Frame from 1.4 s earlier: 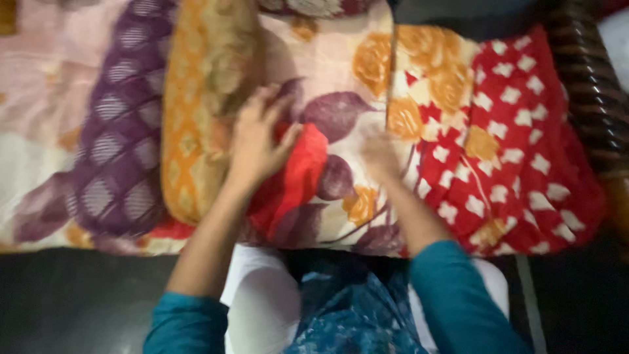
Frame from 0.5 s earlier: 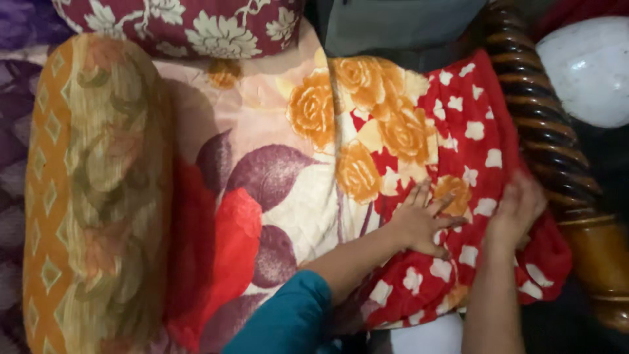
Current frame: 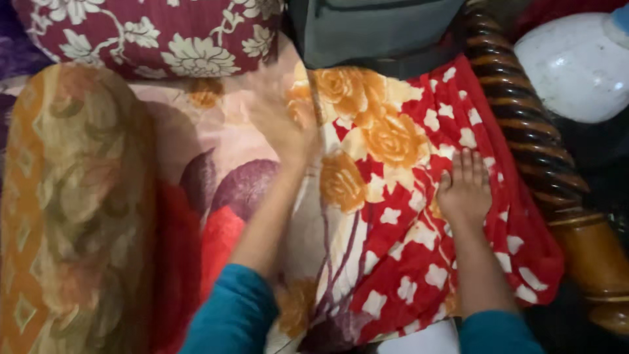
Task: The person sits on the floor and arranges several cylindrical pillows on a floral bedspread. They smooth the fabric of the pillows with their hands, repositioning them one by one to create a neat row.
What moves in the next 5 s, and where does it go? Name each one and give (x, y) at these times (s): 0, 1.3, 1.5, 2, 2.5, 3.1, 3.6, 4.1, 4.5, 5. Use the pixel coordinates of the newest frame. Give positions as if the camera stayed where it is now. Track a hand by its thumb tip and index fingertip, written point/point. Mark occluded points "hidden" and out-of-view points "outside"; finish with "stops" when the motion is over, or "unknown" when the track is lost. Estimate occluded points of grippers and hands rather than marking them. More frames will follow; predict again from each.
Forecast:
floral bedspread: (290, 216) (286, 232) (281, 219) (283, 235) (272, 225) (286, 217) (289, 220) (294, 226) (276, 230) (279, 238)
left hand: (303, 100)/(275, 87) (318, 260)/(325, 232) (323, 233)/(324, 215) (440, 321)/(458, 287) (362, 233)/(361, 202) (351, 200)/(352, 192) outside (334, 191)/(329, 167) outside/(411, 332) (351, 341)/(364, 304)
right hand: (447, 173)/(460, 152) (597, 282)/(618, 235) (562, 275)/(561, 268) (507, 261)/(523, 234) (481, 259)/(508, 244) (500, 260)/(499, 251) (492, 262)/(486, 242) (461, 309)/(457, 278) (330, 204)/(330, 179) (386, 216)/(371, 191)

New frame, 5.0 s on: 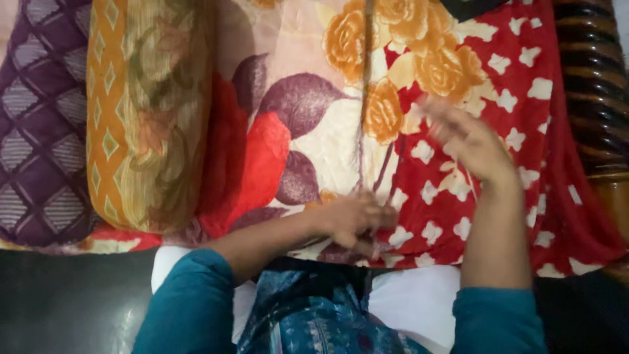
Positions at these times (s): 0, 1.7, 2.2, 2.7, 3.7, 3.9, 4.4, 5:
floral bedspread: (324, 138) (316, 137) (322, 144) (312, 147) (332, 146) (319, 131) (320, 131) (315, 131)
left hand: (372, 241)/(389, 215) (246, 186)/(252, 181) (279, 173)/(272, 153) (262, 108)/(284, 94) (378, 91)/(375, 94) (410, 188)/(423, 186) (369, 39)/(365, 29) outside
right hand: (436, 131)/(427, 105) (324, 210)/(315, 188) (437, 170)/(441, 156) (304, 266)/(294, 222) (441, 98)/(458, 79) (497, 67)/(525, 62) (473, 22)/(506, 6) outside

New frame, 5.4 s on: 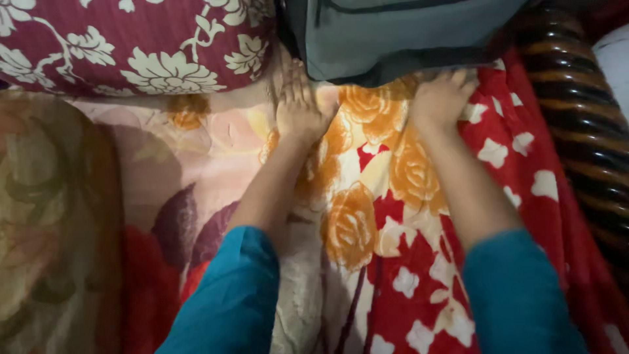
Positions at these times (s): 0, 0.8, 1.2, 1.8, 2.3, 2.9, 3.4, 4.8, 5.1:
floral bedspread: (295, 256) (283, 280) (286, 283) (289, 271) (291, 273) (293, 262) (287, 289) (284, 288) (276, 271)
left hand: (336, 99)/(301, 64) outside (447, 277)/(452, 241) (570, 344)/(571, 288) (583, 328)/(587, 282) (542, 280)/(547, 253) outside (304, 227)/(305, 210) (215, 157)/(209, 139)
right hand: (419, 84)/(434, 69) (478, 269)/(484, 237) outside/(617, 335) outside (553, 344)/(576, 313) (534, 284)/(542, 246) (473, 342)/(470, 305) (284, 243)/(276, 211) (272, 261)/(270, 227)

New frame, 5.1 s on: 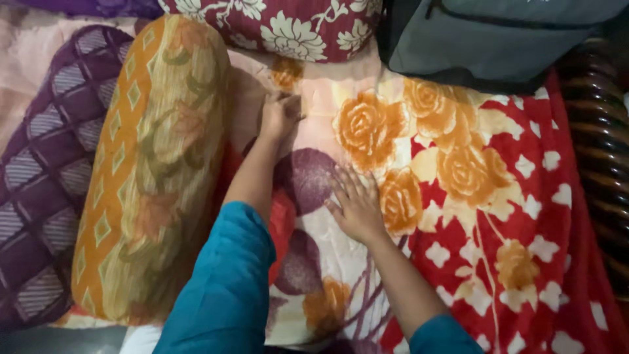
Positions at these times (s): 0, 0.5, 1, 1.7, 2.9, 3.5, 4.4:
yellow-orange patterned bolster pillow: (152, 172) (152, 172) (152, 172) (174, 164) (319, 275) (315, 267) (315, 267)
floral bedspread: (324, 216) (326, 226) (314, 170) stops
left hand: (298, 114)/(300, 98) (307, 164)/(309, 154) outside (153, 166)/(109, 140) (335, 271)/(335, 228) outside outside/(214, 346)
right hand: (328, 203)/(333, 176) (332, 202)/(337, 177) outside (206, 201)/(239, 173) (404, 243)/(413, 213) outside (499, 347)/(516, 337)

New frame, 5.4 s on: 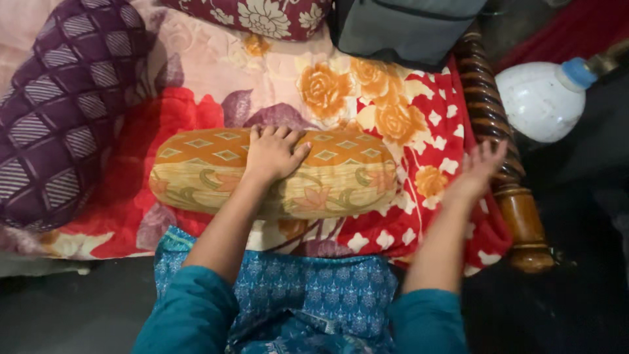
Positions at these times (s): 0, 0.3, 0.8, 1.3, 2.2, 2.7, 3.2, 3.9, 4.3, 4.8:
yellow-orange patterned bolster pillow: (273, 173) (274, 170) (272, 182) (283, 169) (285, 168) (280, 161) (277, 159) (280, 116) (277, 121) (273, 91)
left hand: (307, 147)/(299, 132) (309, 140)/(303, 127) (333, 162)/(333, 139) (289, 158)/(283, 132) (403, 313)/(422, 281) (244, 143)/(235, 122) (228, 152)/(223, 128) (261, 107)/(259, 92) (280, 168)/(284, 136) (274, 65)/(264, 46)
right hand: (465, 151)/(473, 137) (416, 130)/(418, 115) (368, 140)/(379, 116) (316, 147)/(325, 122) (300, 160)/(304, 135) (291, 135)/(302, 109) (264, 154)/(272, 122) (272, 112)/(278, 90) (332, 135)/(346, 119) (344, 78)/(350, 69)

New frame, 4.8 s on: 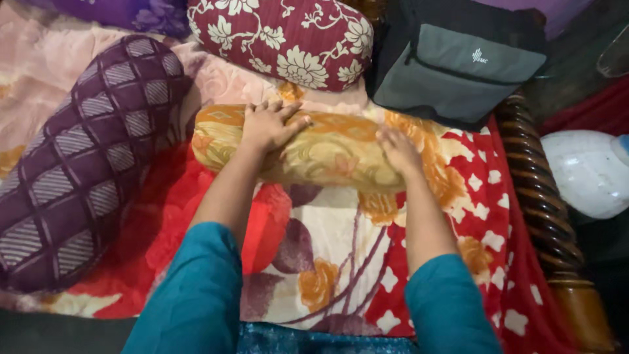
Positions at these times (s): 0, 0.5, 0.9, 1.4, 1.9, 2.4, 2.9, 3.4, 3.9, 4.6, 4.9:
yellow-orange patterned bolster pillow: (307, 148) (304, 194) (308, 191) (305, 261) (308, 216) (312, 245) (300, 201) (311, 263) (314, 244) (320, 231) (327, 227)
left hand: (312, 124)/(301, 103) (284, 224)/(283, 189) (273, 166)/(255, 144) (293, 293)/(280, 254) (332, 200)/(321, 172) (375, 225)/(362, 194) (348, 158)/(334, 159) (357, 284)/(356, 248) (209, 213)/(207, 203) (204, 200)/(216, 186) (209, 191)/(224, 177)
right hand: (379, 135)/(384, 125) (377, 240)/(386, 220) (390, 212)/(391, 207) (354, 258)/(363, 227) (353, 193)/(356, 175) (354, 290)/(367, 264) (361, 185)/(367, 167) (363, 247)/(372, 228) (339, 210)/(345, 199) (438, 229)/(420, 220) (443, 226)/(429, 214)

